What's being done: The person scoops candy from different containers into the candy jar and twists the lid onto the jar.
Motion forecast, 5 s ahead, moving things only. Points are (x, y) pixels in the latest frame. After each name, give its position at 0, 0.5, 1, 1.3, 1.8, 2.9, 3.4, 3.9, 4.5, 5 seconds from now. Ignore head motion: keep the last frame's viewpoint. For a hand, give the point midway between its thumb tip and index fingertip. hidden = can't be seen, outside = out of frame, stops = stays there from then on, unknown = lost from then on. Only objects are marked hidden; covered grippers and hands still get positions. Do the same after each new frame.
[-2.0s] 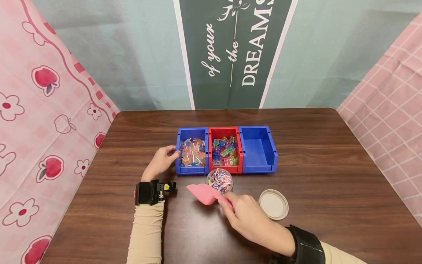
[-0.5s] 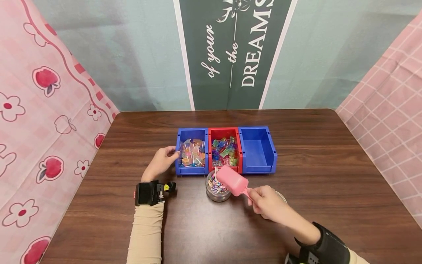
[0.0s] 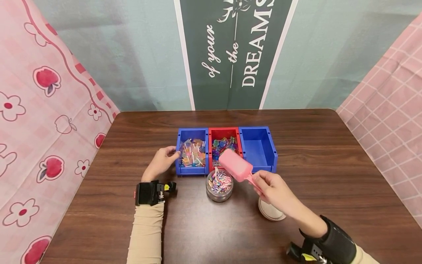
pink plastic scoop: (239, 168) (231, 161) (224, 159) (225, 164) (229, 170) (228, 182) (230, 175) (230, 189) (231, 174) (228, 168)
right hand: (257, 184) (252, 165) (243, 162) (243, 164) (247, 167) (247, 183) (249, 179) (250, 189) (252, 179) (248, 172)

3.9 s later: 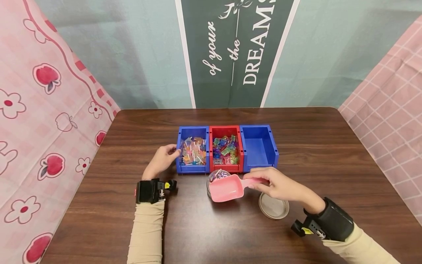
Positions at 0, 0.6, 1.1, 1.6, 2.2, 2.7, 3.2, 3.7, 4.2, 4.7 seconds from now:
pink plastic scoop: (231, 188) (232, 173) (229, 167) (228, 174) (229, 176) (234, 167) (267, 146) (262, 156) stops
right hand: (251, 188) (253, 178) (249, 171) (248, 176) (249, 180) (255, 173) (283, 159) (279, 164) (278, 167) (279, 170)

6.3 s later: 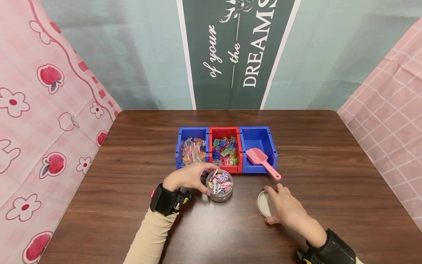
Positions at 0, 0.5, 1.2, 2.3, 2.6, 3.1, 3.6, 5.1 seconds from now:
clear candy jar: (220, 186) (223, 186) (224, 186) (223, 186) (224, 187) (224, 187) (223, 187) (231, 195)
round off-white jar lid: (270, 205) (259, 200) (250, 185) (222, 180) (224, 181) (223, 181) (223, 182) (233, 191)
left hand: (218, 183) (223, 183) (224, 184) (226, 186) (225, 187) (224, 187) (224, 188) (237, 191)
right hand: (269, 208) (260, 201) (254, 180) (230, 188) (229, 187) (224, 185) (225, 187) (235, 198)

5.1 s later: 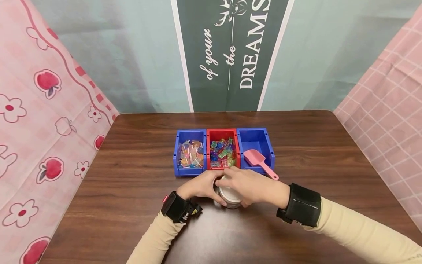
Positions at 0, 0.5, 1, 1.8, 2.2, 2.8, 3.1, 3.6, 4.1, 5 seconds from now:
right hand: (233, 199) (231, 201) (229, 199) (227, 192) (227, 191) (227, 195) (226, 192) (229, 189) (231, 194) (230, 196)

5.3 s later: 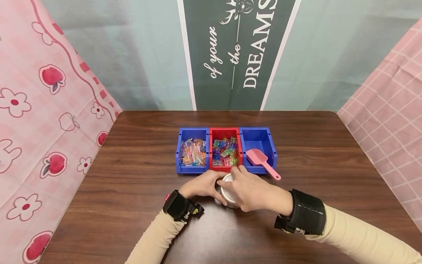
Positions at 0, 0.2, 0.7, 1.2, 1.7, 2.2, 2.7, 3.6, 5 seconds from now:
round off-white jar lid: (231, 189) (232, 189) (232, 189) (236, 183) (236, 182) (233, 185) (232, 188) stops
right hand: (233, 197) (233, 197) (232, 197) (237, 193) (237, 188) (234, 191) (232, 195) (232, 191) (230, 189)

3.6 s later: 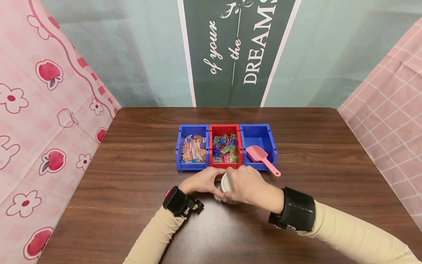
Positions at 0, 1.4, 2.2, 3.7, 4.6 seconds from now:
right hand: (231, 188) (230, 186) (235, 197) stops

